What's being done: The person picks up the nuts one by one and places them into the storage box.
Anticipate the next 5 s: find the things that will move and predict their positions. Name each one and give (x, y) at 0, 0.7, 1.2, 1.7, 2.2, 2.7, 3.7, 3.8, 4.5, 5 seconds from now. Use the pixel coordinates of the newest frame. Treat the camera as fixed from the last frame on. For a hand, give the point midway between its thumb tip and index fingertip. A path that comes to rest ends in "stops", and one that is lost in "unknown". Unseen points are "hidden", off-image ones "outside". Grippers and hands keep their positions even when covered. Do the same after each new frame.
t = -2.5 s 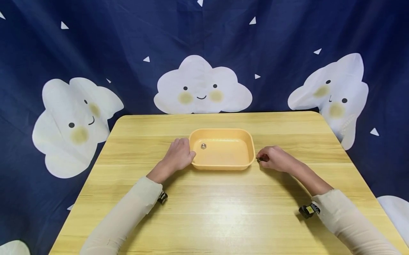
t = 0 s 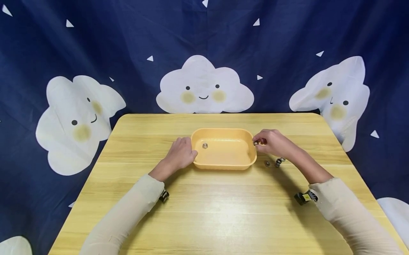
black hex nut: (256, 143) (246, 139) (240, 138) (233, 136) (228, 138) (219, 141) (212, 147) stops
right hand: (254, 144) (245, 140) (239, 139) (232, 138) (227, 140) (219, 143) (211, 149) stops

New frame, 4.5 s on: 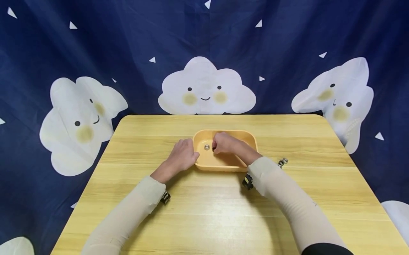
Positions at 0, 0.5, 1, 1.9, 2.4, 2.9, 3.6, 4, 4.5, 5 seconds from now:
right hand: (213, 152) (213, 152) (216, 152) (219, 148) (224, 145) (235, 143) (247, 142) (253, 142) (260, 145) (265, 153)

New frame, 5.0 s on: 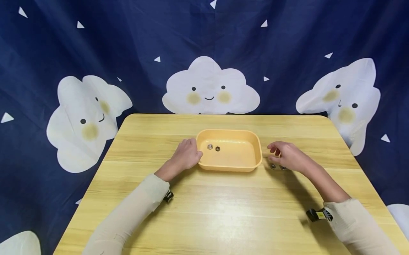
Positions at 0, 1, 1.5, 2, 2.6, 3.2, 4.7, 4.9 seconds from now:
silver hex nut: (273, 166) (273, 166) (272, 167) (271, 166) (269, 166) (272, 164) (261, 144) (259, 143)
right hand: (269, 153) (271, 166) (271, 168) (271, 168) (269, 168) (270, 166) (259, 146) (258, 144)

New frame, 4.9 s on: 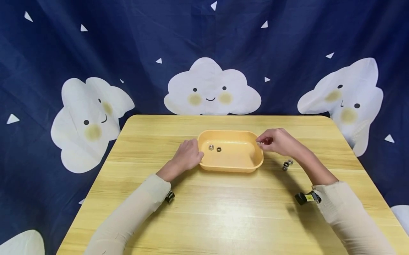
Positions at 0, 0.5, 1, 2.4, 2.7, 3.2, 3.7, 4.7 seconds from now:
silver hex nut: (260, 143) (256, 140) (251, 136) (235, 137) (231, 138) (228, 140) (225, 143) (224, 148)
right hand: (259, 145) (255, 142) (251, 138) (233, 138) (230, 140) (227, 142) (224, 145) (223, 149)

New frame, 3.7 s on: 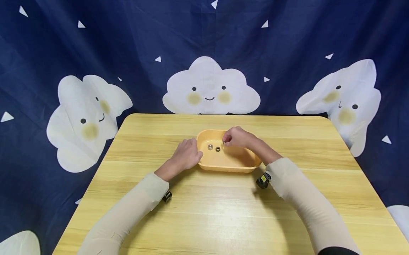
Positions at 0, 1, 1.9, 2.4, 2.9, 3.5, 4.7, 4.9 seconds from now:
right hand: (223, 144) (222, 149) (224, 152) (223, 152) (226, 148) (237, 138) (256, 140) (258, 142)

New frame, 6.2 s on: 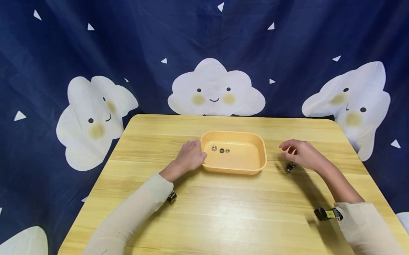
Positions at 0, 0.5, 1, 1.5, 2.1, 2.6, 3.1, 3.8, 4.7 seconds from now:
right hand: (281, 151) (288, 156) (290, 161) (293, 165) (294, 168) (292, 168) (291, 167) (291, 167) (290, 162)

